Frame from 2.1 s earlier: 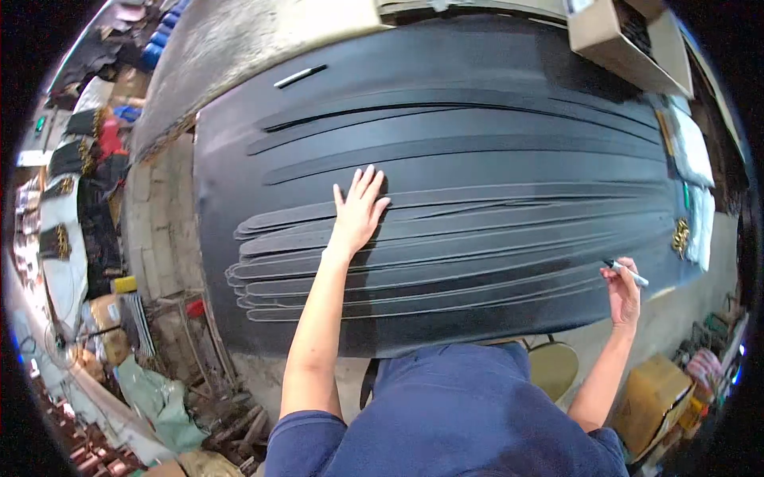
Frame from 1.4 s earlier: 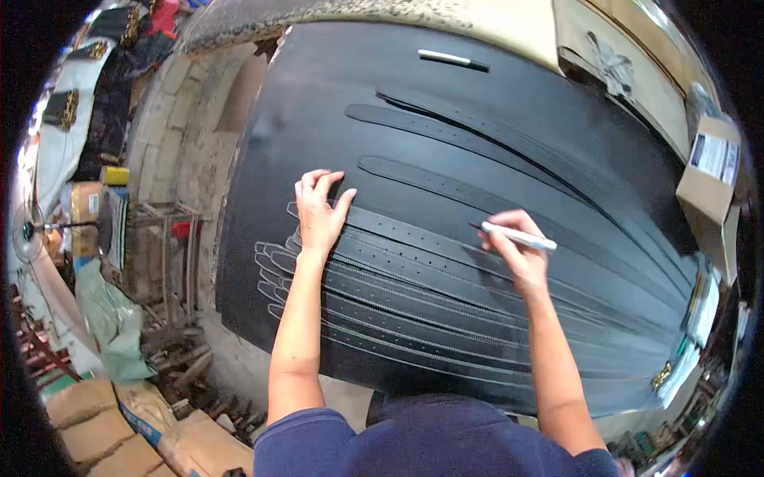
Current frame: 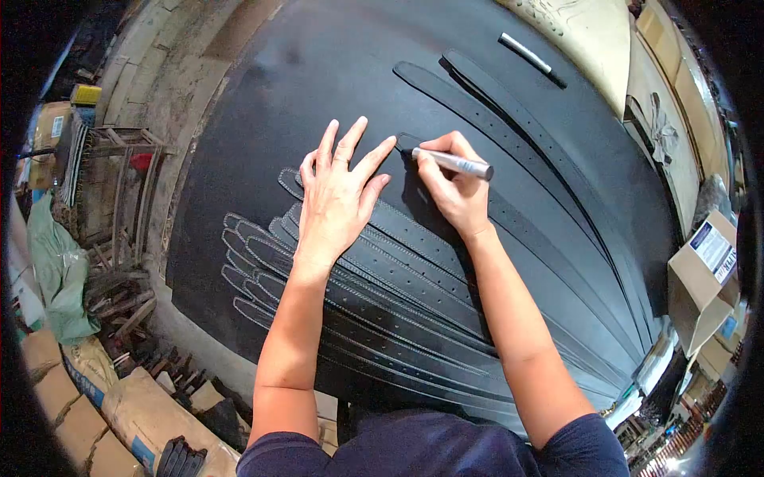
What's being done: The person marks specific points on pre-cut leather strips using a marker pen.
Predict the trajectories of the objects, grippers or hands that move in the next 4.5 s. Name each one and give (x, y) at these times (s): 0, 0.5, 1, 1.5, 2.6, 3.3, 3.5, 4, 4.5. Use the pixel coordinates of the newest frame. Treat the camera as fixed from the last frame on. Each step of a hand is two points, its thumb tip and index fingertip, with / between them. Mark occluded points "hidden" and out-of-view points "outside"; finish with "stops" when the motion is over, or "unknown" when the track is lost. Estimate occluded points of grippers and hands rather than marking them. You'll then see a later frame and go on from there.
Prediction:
silver marker pen with black tip: (450, 162) (447, 166) (454, 166) (462, 167) (457, 170) (551, 352) (571, 355) (570, 352) (488, 179)
right hand: (417, 158)/(424, 156) (414, 157)/(422, 153) (420, 159)/(428, 159) (427, 156)/(434, 159) (425, 162)/(434, 164) (537, 338)/(546, 331) (562, 342)/(570, 336) (560, 340)/(567, 332) (462, 179)/(464, 178)

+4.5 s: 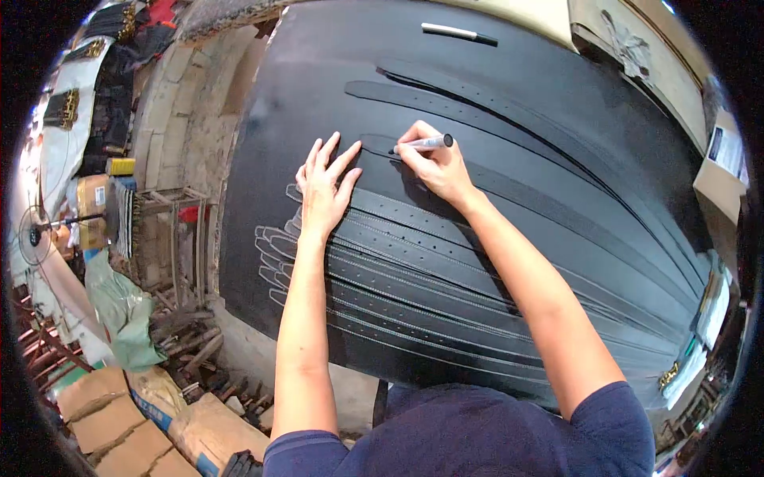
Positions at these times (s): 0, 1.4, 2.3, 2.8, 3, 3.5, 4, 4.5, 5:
silver marker pen with black tip: (424, 144) (411, 146) (416, 150) (441, 148) (426, 156) (423, 163) (439, 156) (564, 179) (615, 259)
right hand: (400, 152)/(405, 151) (388, 151)/(394, 150) (390, 152)/(397, 153) (413, 148)/(416, 147) (402, 160)/(405, 154) (403, 162)/(405, 156) (413, 160)/(416, 160) (548, 167)/(546, 160) (604, 250)/(602, 251)

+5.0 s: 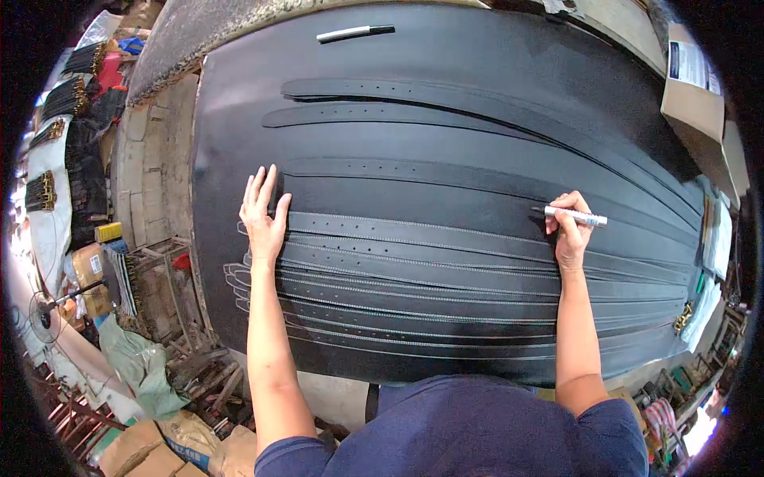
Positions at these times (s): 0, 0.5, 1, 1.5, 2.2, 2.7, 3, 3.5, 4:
silver marker pen with black tip: (573, 215) (572, 213) (571, 213) (574, 219) (569, 219) (544, 221) (527, 223) (520, 226) (531, 226)
left hand: (287, 195)/(273, 169) (286, 195)/(282, 173) (284, 195)/(279, 177) (382, 185)/(389, 160) (472, 189)/(480, 164) stops
right hand: (558, 209)/(556, 210) (556, 207)/(555, 209) (556, 212)/(554, 214) (557, 207)/(557, 206) (551, 207)/(553, 205) (524, 210)/(529, 204) (511, 213)/(515, 201) (506, 219)/(513, 204) (513, 217)/(520, 207)

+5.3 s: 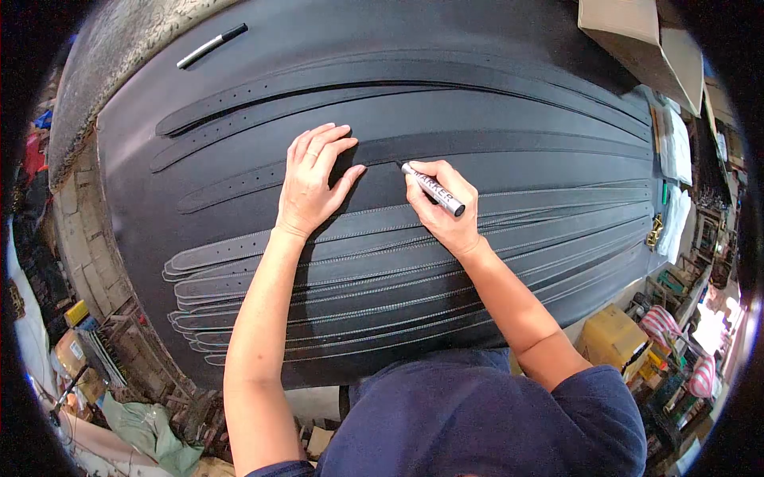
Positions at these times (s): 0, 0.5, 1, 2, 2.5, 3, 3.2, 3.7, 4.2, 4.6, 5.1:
silver marker pen with black tip: (432, 188) (438, 188) (441, 189) (432, 189) (442, 181) (473, 187) (547, 174) stops
right hand: (410, 180)/(417, 169) (415, 179)/(422, 169) (417, 178)/(425, 169) (410, 176)/(414, 164) (418, 177)/(423, 167) (451, 178)/(458, 172) (526, 161)/(528, 162) stops

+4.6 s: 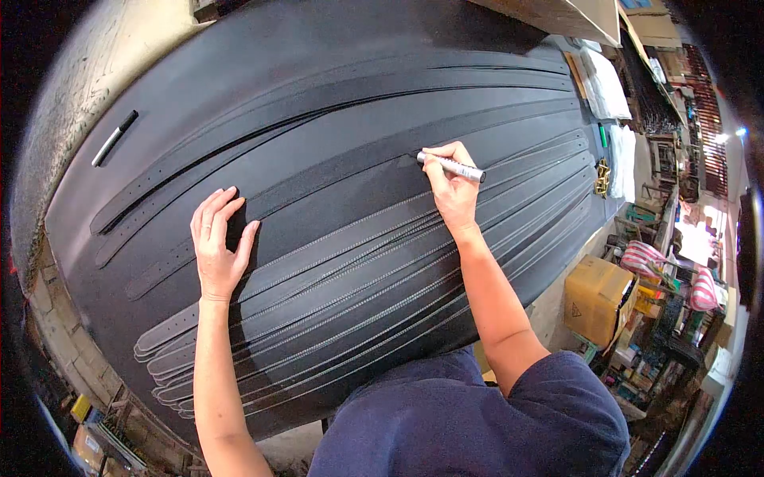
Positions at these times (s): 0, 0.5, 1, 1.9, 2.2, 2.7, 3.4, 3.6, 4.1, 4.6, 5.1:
silver marker pen with black tip: (450, 166) (443, 166) (436, 171) (430, 171) (426, 175) (418, 173) (411, 180) (419, 153) (415, 144) stops
right hand: (425, 156)/(428, 156) (419, 157)/(422, 157) (409, 164)/(414, 159) (405, 166)/(406, 162) (402, 167)/(404, 163) (391, 169)/(394, 165) (386, 177)/(387, 166) (393, 154)/(393, 149) (387, 140)/(390, 142) (388, 137)/(391, 142) (383, 142)/(388, 141)

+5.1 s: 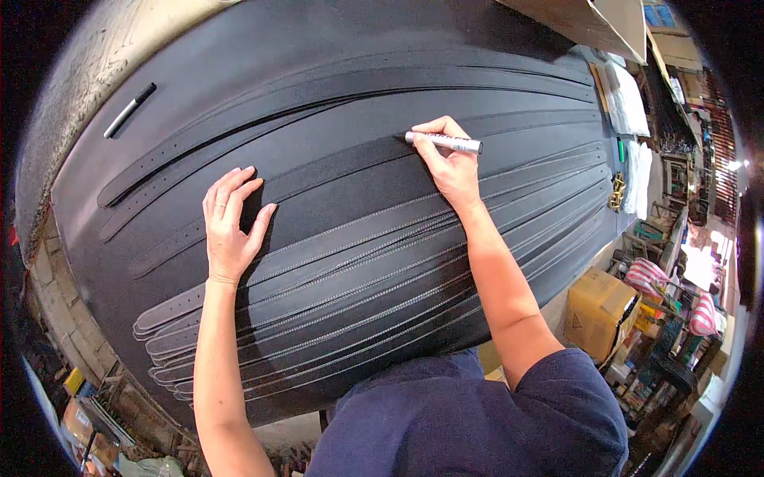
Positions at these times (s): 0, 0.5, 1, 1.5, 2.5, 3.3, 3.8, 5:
silver marker pen with black tip: (442, 141) (439, 140) (462, 134) (462, 134) (537, 137) (474, 126) (474, 124) (529, 150)
left hand: (270, 206)/(257, 181) (269, 207)/(255, 180) (271, 207)/(259, 178) (272, 207)/(260, 183) (369, 177)/(354, 129) unknown
right hand: (411, 135)/(415, 134) (414, 136)/(414, 131) (445, 126)/(440, 122) (446, 126)/(440, 123) (517, 128)/(517, 120) (451, 130)/(454, 126) (455, 126)/(459, 126) (514, 149)/(515, 137)

